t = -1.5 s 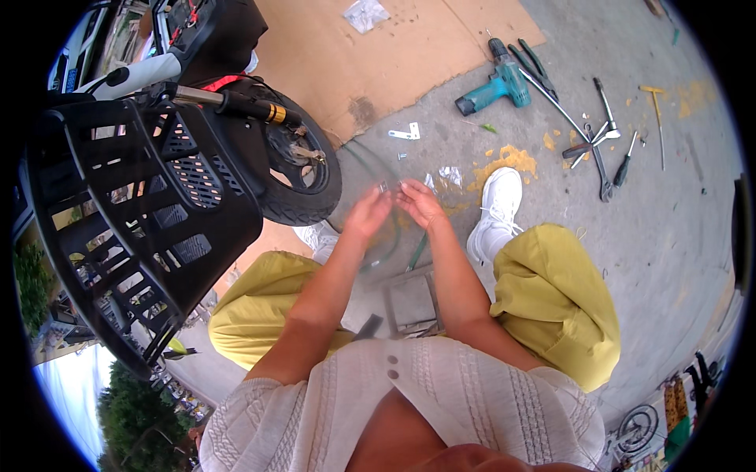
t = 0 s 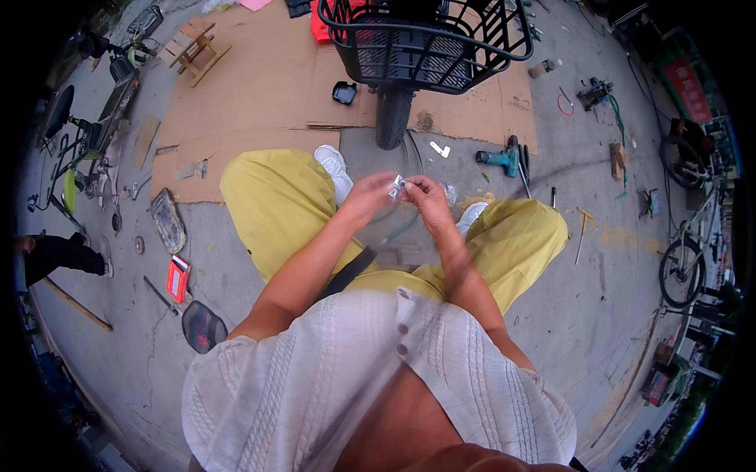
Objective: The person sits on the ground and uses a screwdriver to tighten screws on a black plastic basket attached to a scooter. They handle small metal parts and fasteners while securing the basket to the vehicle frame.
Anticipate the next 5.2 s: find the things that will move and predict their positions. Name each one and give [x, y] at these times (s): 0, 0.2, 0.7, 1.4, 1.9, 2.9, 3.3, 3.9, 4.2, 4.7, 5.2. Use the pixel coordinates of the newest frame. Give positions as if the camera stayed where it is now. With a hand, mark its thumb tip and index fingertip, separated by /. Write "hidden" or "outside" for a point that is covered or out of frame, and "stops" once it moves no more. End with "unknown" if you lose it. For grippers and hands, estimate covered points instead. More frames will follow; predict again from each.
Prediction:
flat silver plate with holes: [445, 152] [445, 152] [445, 152] [445, 152] [445, 152] [443, 151] [440, 156] [431, 168] [430, 186] [417, 190] [419, 205]
small silver screws and fittings: [396, 186] [391, 186] [389, 189] [385, 197] [395, 200] [393, 214] [405, 212] [410, 192] hidden hidden hidden
left hand: [391, 185]/[394, 174] [383, 185]/[391, 176] [382, 183]/[390, 182] [384, 192]/[387, 187] [390, 194]/[391, 193] [396, 203]/[395, 208] [403, 203]/[404, 209] [418, 176]/[419, 177] [422, 186]/[423, 186] [410, 194]/[408, 184] [410, 204]/[408, 196]
right hand: [407, 185]/[404, 184] [404, 185]/[401, 182] [401, 184]/[398, 182] [391, 196]/[392, 192] [396, 201]/[396, 198] [436, 162]/[438, 154] [441, 160]/[443, 156] [425, 172]/[426, 169] [426, 193]/[425, 184] [419, 198]/[421, 198] [416, 202]/[418, 203]

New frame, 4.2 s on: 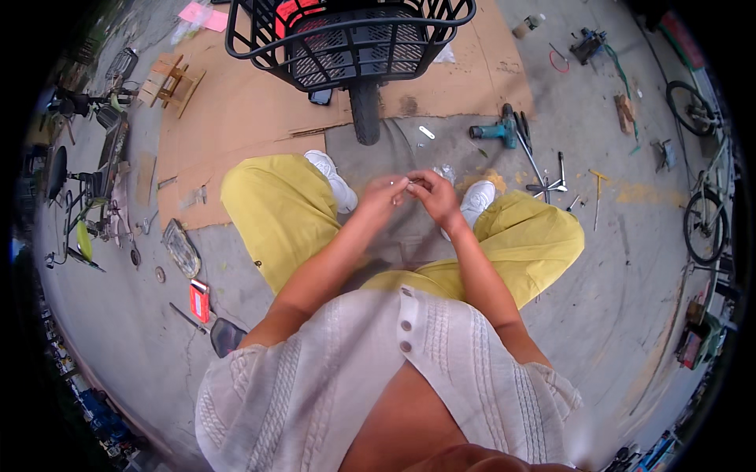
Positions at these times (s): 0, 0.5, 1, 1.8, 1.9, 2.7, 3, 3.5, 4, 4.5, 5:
flat silver plate with holes: [408, 182] [398, 185] [400, 199] [398, 208] [397, 209] [379, 225] [373, 219] [362, 216] [445, 208] [460, 177] [467, 176]
small silver screws and fittings: hidden hidden hidden [379, 219] [378, 219] [372, 225] [365, 219] [352, 219] [411, 212] hidden hidden
left hand: [405, 181]/[408, 180] [395, 191]/[392, 180] [395, 201]/[393, 194] [375, 204]/[387, 192] [375, 206]/[386, 192] [370, 208]/[376, 206] [362, 202]/[370, 199] [349, 201]/[356, 199] [413, 205]/[411, 197] [431, 186]/[430, 179] [436, 191]/[436, 186]
right hand: [412, 186]/[410, 177] [405, 193]/[407, 193] [401, 198]/[404, 198] [406, 200]/[404, 199] [404, 201]/[403, 200] [379, 216]/[378, 214] [371, 208]/[371, 205] [360, 205]/[360, 203] [455, 203]/[446, 198] [553, 213]/[560, 217] [548, 217]/[549, 220]

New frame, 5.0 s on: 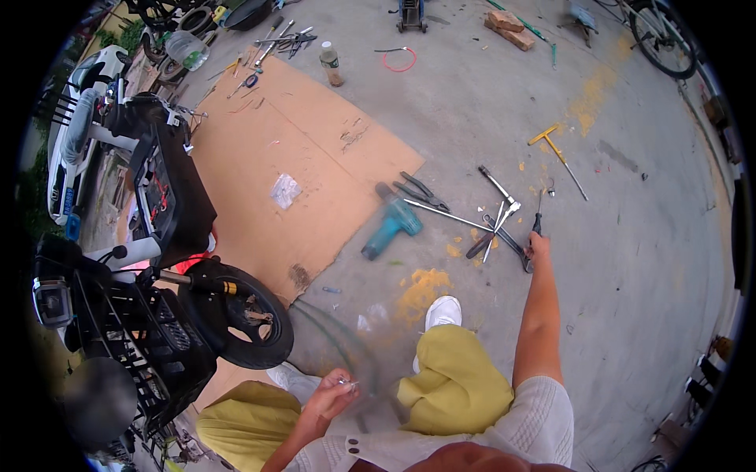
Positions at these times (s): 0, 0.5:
black-handled screwdriver: [537, 221] [558, 278]
left hand: [346, 386]/[345, 380] [333, 386]/[327, 380]
right hand: [526, 238]/[530, 236] [511, 277]/[507, 264]

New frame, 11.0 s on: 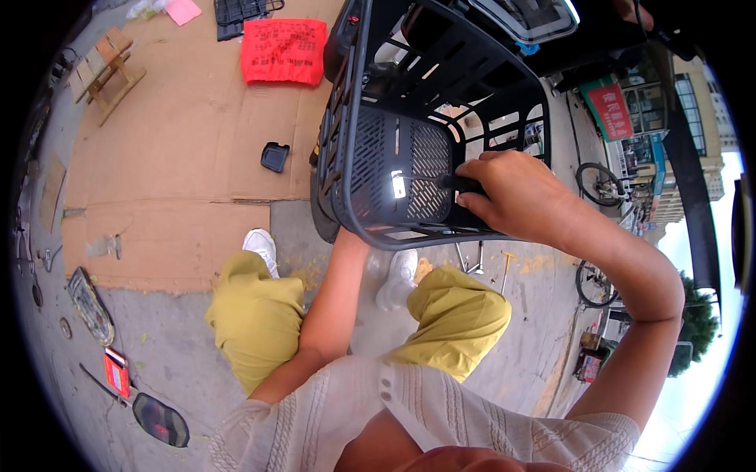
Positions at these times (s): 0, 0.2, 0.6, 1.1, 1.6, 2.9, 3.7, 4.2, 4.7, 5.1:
black-handled screwdriver: [450, 182] [454, 179] [442, 158] [447, 144] [449, 126] [462, 162] [470, 173] [467, 171] [471, 184] [460, 192]
right hand: [474, 198]/[477, 185] [472, 194]/[469, 167] [449, 163]/[448, 132] [454, 132]/[447, 105] [459, 126]/[459, 100] [463, 159]/[469, 128] [477, 173]/[487, 154] [469, 171]/[475, 148] [483, 168]/[490, 150] [472, 178]/[479, 161]

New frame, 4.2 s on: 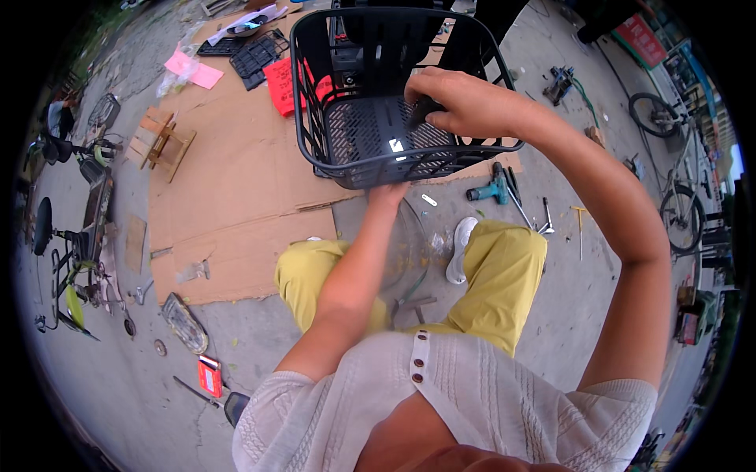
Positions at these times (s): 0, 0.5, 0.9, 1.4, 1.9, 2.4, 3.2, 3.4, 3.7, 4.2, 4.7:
black-handled screwdriver: [419, 113] [424, 121] [417, 131] [414, 126] [413, 127] [413, 128] [421, 132] [460, 110] [618, 149] [551, 184] hidden
right hand: [420, 113]/[419, 93] [425, 105]/[429, 89] [420, 116]/[423, 101] [413, 121]/[417, 105] [416, 115]/[419, 99] [414, 119]/[419, 102] [429, 124]/[431, 107] [476, 102]/[478, 82] [657, 167]/[659, 159] [563, 177]/[567, 178] [531, 235]/[537, 218]

